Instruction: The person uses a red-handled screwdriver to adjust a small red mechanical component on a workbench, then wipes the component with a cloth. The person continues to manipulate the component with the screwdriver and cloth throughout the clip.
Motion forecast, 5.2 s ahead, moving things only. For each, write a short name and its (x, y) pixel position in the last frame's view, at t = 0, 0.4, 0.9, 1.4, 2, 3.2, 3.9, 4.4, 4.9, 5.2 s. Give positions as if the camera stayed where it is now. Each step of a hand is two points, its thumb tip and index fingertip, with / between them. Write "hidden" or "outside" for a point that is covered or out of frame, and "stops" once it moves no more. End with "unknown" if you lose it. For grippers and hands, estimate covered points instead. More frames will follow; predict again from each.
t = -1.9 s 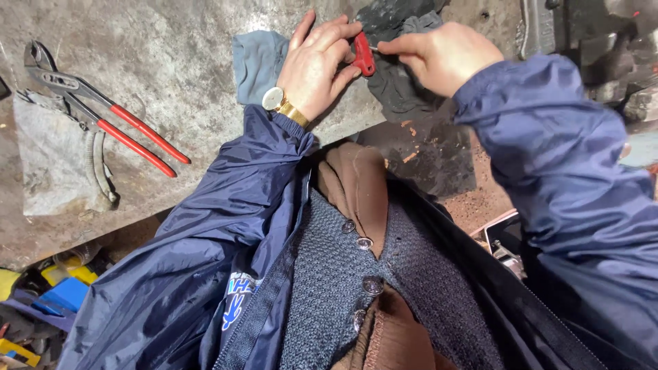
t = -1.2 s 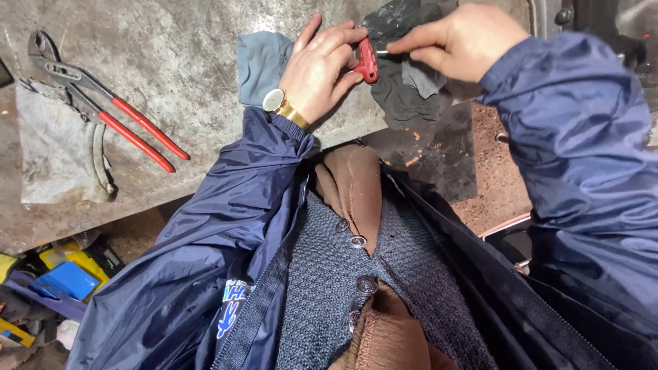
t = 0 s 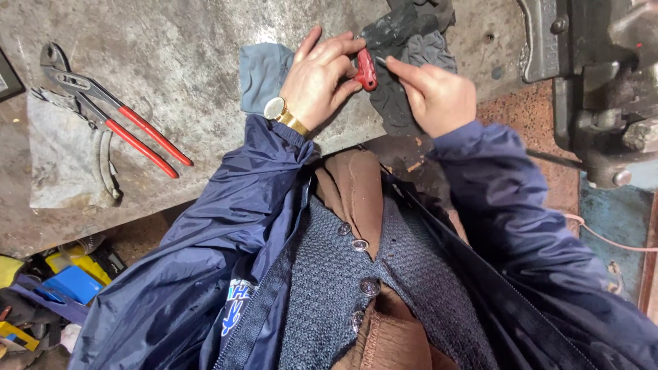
red-handled screwdriver: (382, 62) (377, 65) (384, 66) (386, 63) (381, 75) (382, 79) (383, 73) (381, 73) (381, 78) (383, 79)
right hand: (403, 74)/(390, 61) (400, 73)/(383, 61) (404, 61)/(384, 60) (407, 60)/(389, 56) (412, 76)/(387, 68) (403, 91)/(391, 75) (405, 72)/(385, 66) (404, 70)/(384, 66) (401, 74)/(384, 71) (402, 74)/(385, 71)

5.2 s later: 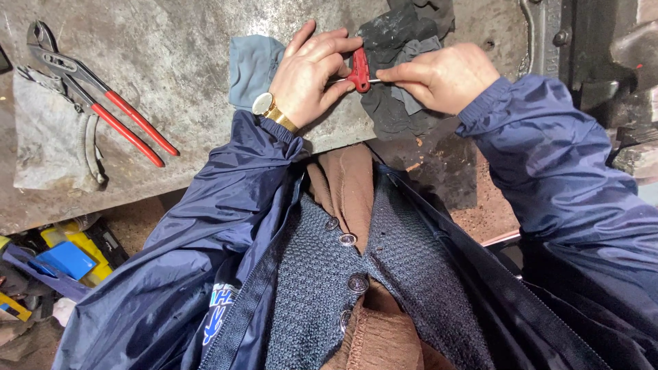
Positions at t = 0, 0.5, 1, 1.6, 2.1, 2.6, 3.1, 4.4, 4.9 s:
red-handled screwdriver: (376, 81) (375, 80) (373, 75) (382, 70) (384, 82) (381, 81) (384, 80) (392, 92) (386, 87)
left hand: (359, 84)/(343, 77) (357, 83)/(341, 76) (360, 82)/(343, 76) (357, 82)/(338, 74) (364, 105)/(342, 75) (365, 89)/(361, 57) (368, 89)/(369, 54) stops
right hand: (397, 78)/(380, 74) (396, 78)/(379, 71) (385, 65)/(373, 67) (392, 62)/(382, 69) (400, 73)/(403, 70) (397, 81)/(387, 74) (401, 81)/(385, 78) (404, 79)/(391, 81) (396, 86)/(387, 78)

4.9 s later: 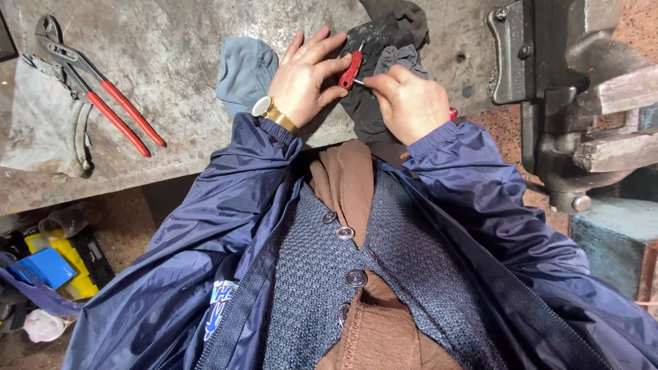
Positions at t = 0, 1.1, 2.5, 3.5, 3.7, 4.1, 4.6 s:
red-handled screwdriver: (361, 82) (364, 85) (432, 116) (437, 77) stops
light blue cloth: (246, 73) (246, 73) (246, 73) (257, 105) (228, 124) (229, 152) (225, 174)
left hand: (346, 93)/(351, 59) (343, 89)/(350, 56) (287, 124)/(284, 100) (249, 75)/(234, 71) (214, 75)/(211, 73) (146, 120)/(163, 115) (126, 103)/(161, 118)
right hand: (374, 88)/(366, 81) (371, 86)/(370, 84) (430, 128)/(435, 122) (322, 154)/(311, 148) (324, 158)/(322, 144) (270, 172)/(271, 152) (279, 190)/(285, 169)

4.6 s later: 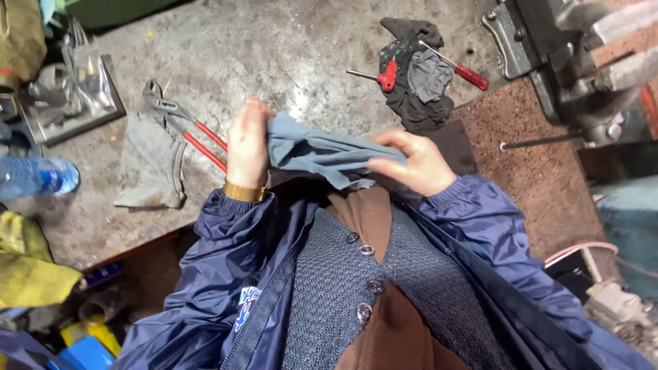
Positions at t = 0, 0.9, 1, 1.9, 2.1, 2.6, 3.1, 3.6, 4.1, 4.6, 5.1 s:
red T-handle hex key: (383, 77) (383, 77) (383, 77) (385, 73) (391, 62) (458, 83) (405, 131) (287, 139) (263, 153) (198, 148) (270, 154)
light blue cloth: (324, 154) (409, 123) (439, 121) (465, 143) (465, 128) (422, 105) (411, 128) (344, 164) (302, 160) (276, 162) (297, 135)
left hand: (254, 105)/(271, 118) (418, 172)/(441, 153) (428, 184)/(448, 161) (371, 76)/(365, 69) (377, 72)/(369, 65) (445, 90)/(437, 83) (397, 118)/(385, 121) (306, 134)/(318, 151) (251, 151)/(255, 143) (227, 139)/(238, 155) (235, 122)/(253, 139)
right hand: (366, 163)/(368, 144) (387, 154)/(386, 142) (388, 151)/(389, 138) (443, 145)/(447, 126) (440, 138)/(443, 116) (427, 107)/(435, 76) (404, 132)/(428, 92) (327, 180)/(372, 139) (278, 188)/(314, 147) (257, 175)/(260, 149) (272, 149)/(290, 124)

